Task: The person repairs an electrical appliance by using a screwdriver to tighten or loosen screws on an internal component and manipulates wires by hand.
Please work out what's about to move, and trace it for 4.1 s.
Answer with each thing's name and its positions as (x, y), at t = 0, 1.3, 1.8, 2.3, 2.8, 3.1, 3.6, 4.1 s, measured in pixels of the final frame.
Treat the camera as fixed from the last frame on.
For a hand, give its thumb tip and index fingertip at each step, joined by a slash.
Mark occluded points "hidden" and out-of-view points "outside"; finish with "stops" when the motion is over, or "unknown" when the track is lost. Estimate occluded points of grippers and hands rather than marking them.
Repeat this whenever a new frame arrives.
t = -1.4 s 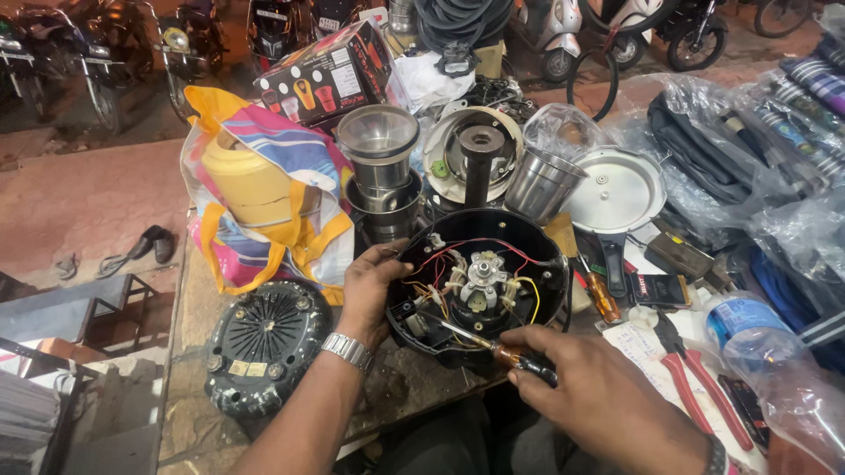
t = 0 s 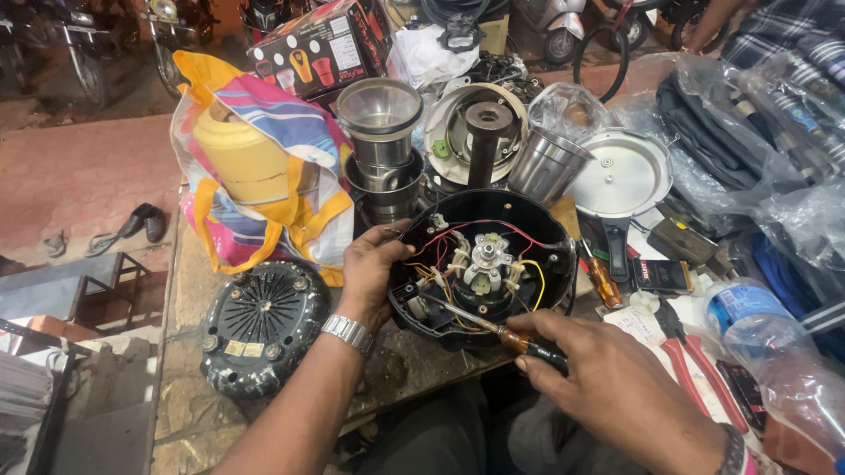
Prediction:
screwdriver with amber and black handle: (496, 331) (510, 343) (494, 342) (485, 340) (477, 343) (549, 369) (615, 311) (640, 335)
open black mixer grinder base with motor and wires: (483, 269) (483, 269) (481, 269) (479, 270) (481, 267) (484, 267) (459, 278) (468, 269)
left hand: (410, 249)/(410, 221) (406, 253)/(402, 227) (404, 253)/(399, 228) (399, 256)/(397, 230) (408, 252)/(403, 229) (407, 255)/(403, 234) (373, 228)/(363, 210) (406, 313)/(383, 292)
right hand: (522, 365)/(515, 325) (548, 388)/(542, 340) (509, 373)/(505, 330) (518, 379)/(509, 348) (499, 359)/(490, 346) (579, 408)/(568, 370) (648, 359)/(666, 320) (668, 378)/(682, 353)

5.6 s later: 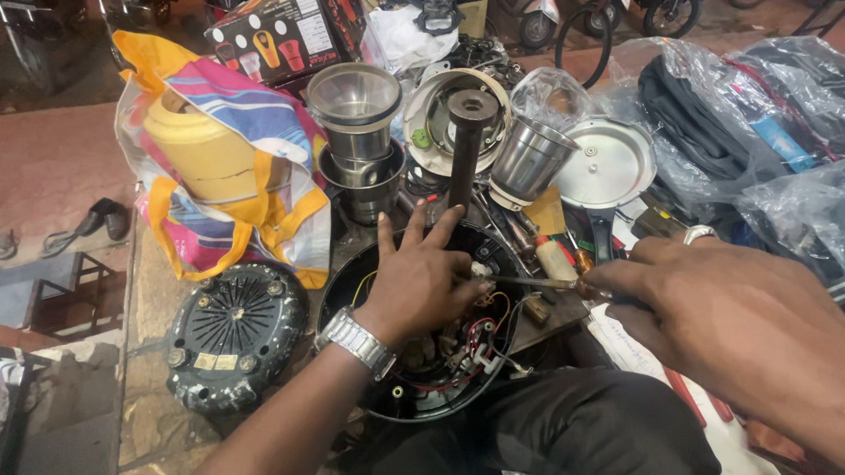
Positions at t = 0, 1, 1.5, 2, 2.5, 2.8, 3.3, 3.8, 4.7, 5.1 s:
screwdriver with amber and black handle: (576, 285) (581, 285) (580, 293) (577, 298) (578, 299) (575, 297) (574, 306) (572, 319) (568, 300) (567, 299)
left hand: (480, 292)/(462, 282) (458, 290)/(456, 286) (461, 290)/(454, 286) (461, 295)/(452, 291) (461, 297)/(452, 291) (460, 298)/(454, 293) (459, 287)/(455, 282) (459, 292)/(450, 291) (460, 298)/(452, 294) (460, 299)/(452, 294)
right hand: (624, 325)/(601, 282) (629, 319)/(609, 283) (630, 332)/(603, 293) (630, 345)/(606, 304) (634, 348)/(611, 310) (614, 332)/(598, 292) (615, 347)/(609, 306) (592, 364)/(581, 312) (601, 345)/(591, 300) (604, 349)/(583, 300)

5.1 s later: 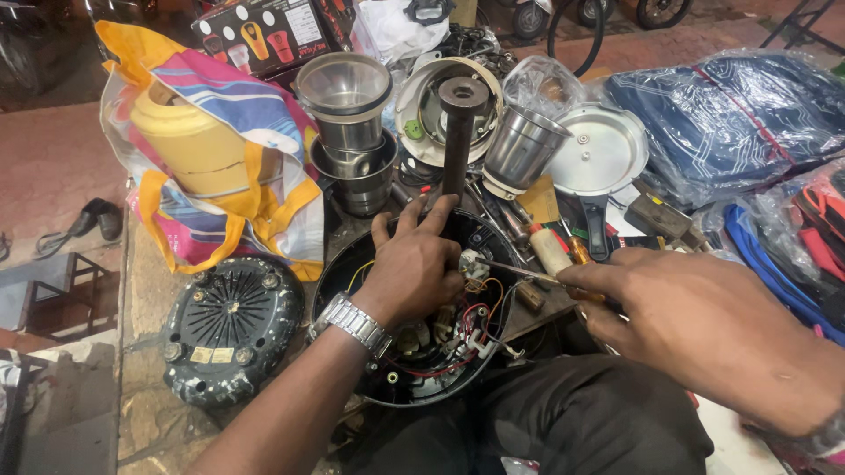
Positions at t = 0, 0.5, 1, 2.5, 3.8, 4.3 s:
screwdriver with amber and black handle: (560, 280) (567, 272) (555, 285) (566, 281) (567, 260) (563, 250)
left hand: (455, 284)/(446, 280) (454, 284)/(447, 281) (454, 286)/(449, 277) (455, 298)/(447, 279) (464, 300)/(461, 285) (470, 296)/(465, 282)
right hand: (596, 327)/(575, 280) (602, 298)/(584, 257) (580, 297)/(564, 285) (600, 310)/(601, 287) (599, 284)/(602, 258) (581, 259)/(578, 229)

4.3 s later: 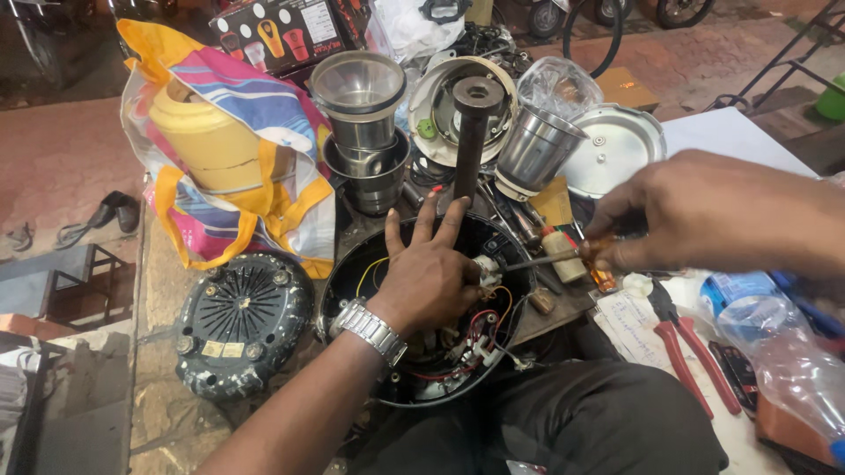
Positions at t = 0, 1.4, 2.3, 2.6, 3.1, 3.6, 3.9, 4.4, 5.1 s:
screwdriver with amber and black handle: (578, 253) (573, 232) (577, 239) (572, 233) (574, 218) (576, 238) (581, 252) (587, 249) (581, 257)
left hand: (480, 296)/(476, 282) (474, 312)/(471, 272) (468, 314)/(482, 283) (469, 314)/(482, 282) (469, 312)/(477, 278) (471, 313)/(472, 292) stops
right hand: (597, 264)/(595, 232) (599, 229)/(595, 218) (617, 243)/(604, 217) (586, 231)/(588, 210) (584, 208)/(596, 207) (633, 238)/(618, 221) (625, 267)/(597, 243) (640, 263)/(605, 234) (619, 278)/(603, 250)

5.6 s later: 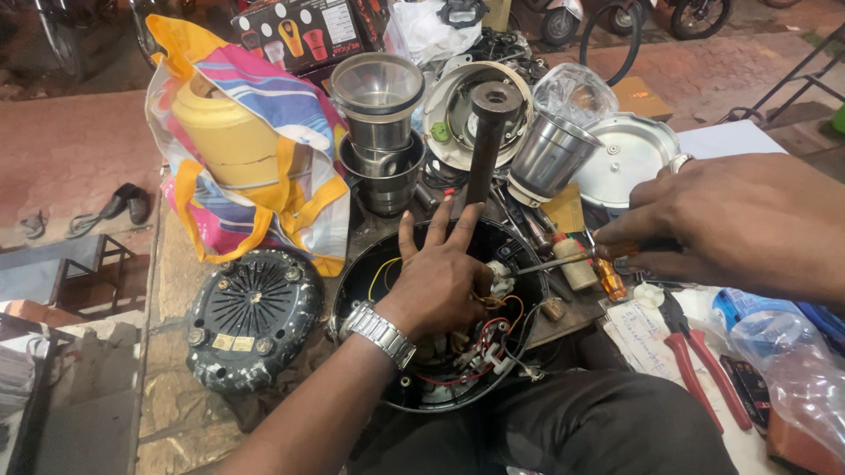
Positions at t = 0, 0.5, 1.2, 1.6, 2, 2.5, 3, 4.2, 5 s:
screwdriver with amber and black handle: (591, 255) (593, 254) (591, 249) (592, 250) (589, 273) (594, 263) (573, 278) (651, 363) (609, 288)
open black mixer grinder base with motor and wires: (438, 314) (438, 314) (438, 313) (437, 312) (438, 318) (437, 316) (434, 318) (446, 309) (488, 280)
left hand: (483, 318)/(484, 298) (482, 316)/(485, 294) (481, 315)/(482, 298) (481, 318)/(483, 295) (480, 324)/(478, 279) (485, 320)/(484, 300) (479, 324)/(483, 299) (374, 244)/(359, 186) (475, 368)/(464, 361)
right hand: (643, 274)/(602, 246) (649, 277)/(601, 243) (634, 261)/(598, 237) (649, 262)/(622, 238) (623, 277)/(603, 262) (632, 283)/(611, 258) (596, 288)/(558, 261) (675, 409)/(664, 384) (631, 351)/(645, 308)

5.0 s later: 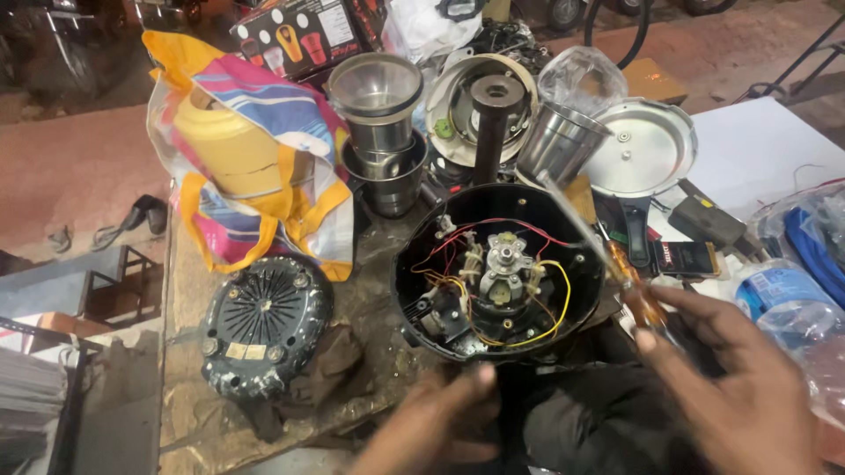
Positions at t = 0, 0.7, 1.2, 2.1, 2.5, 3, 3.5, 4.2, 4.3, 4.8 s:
screwdriver with amber and black handle: (623, 280) (539, 329) (517, 349) (482, 368) (447, 382) (506, 348) (505, 337) (487, 362) (475, 366) (506, 356)
open black mixer grinder base with motor and wires: (498, 276) (494, 269) (485, 273) (485, 274) (472, 280) (480, 277) (479, 281) (484, 283) (480, 281) (477, 278)
left hand: (486, 367)/(478, 358) (446, 217)/(445, 221) (429, 218)/(432, 217) (407, 255)/(415, 218) (401, 262)/(411, 226) stops
right hand: (648, 344)/(662, 299) (562, 364)/(553, 330) (546, 389)/(543, 342) (509, 383)/(495, 364) (442, 403)/(461, 360) (537, 396)/(524, 348) (530, 376)/(513, 334) (503, 389)/(495, 351) (483, 402)/(479, 355) (536, 400)/(524, 360)

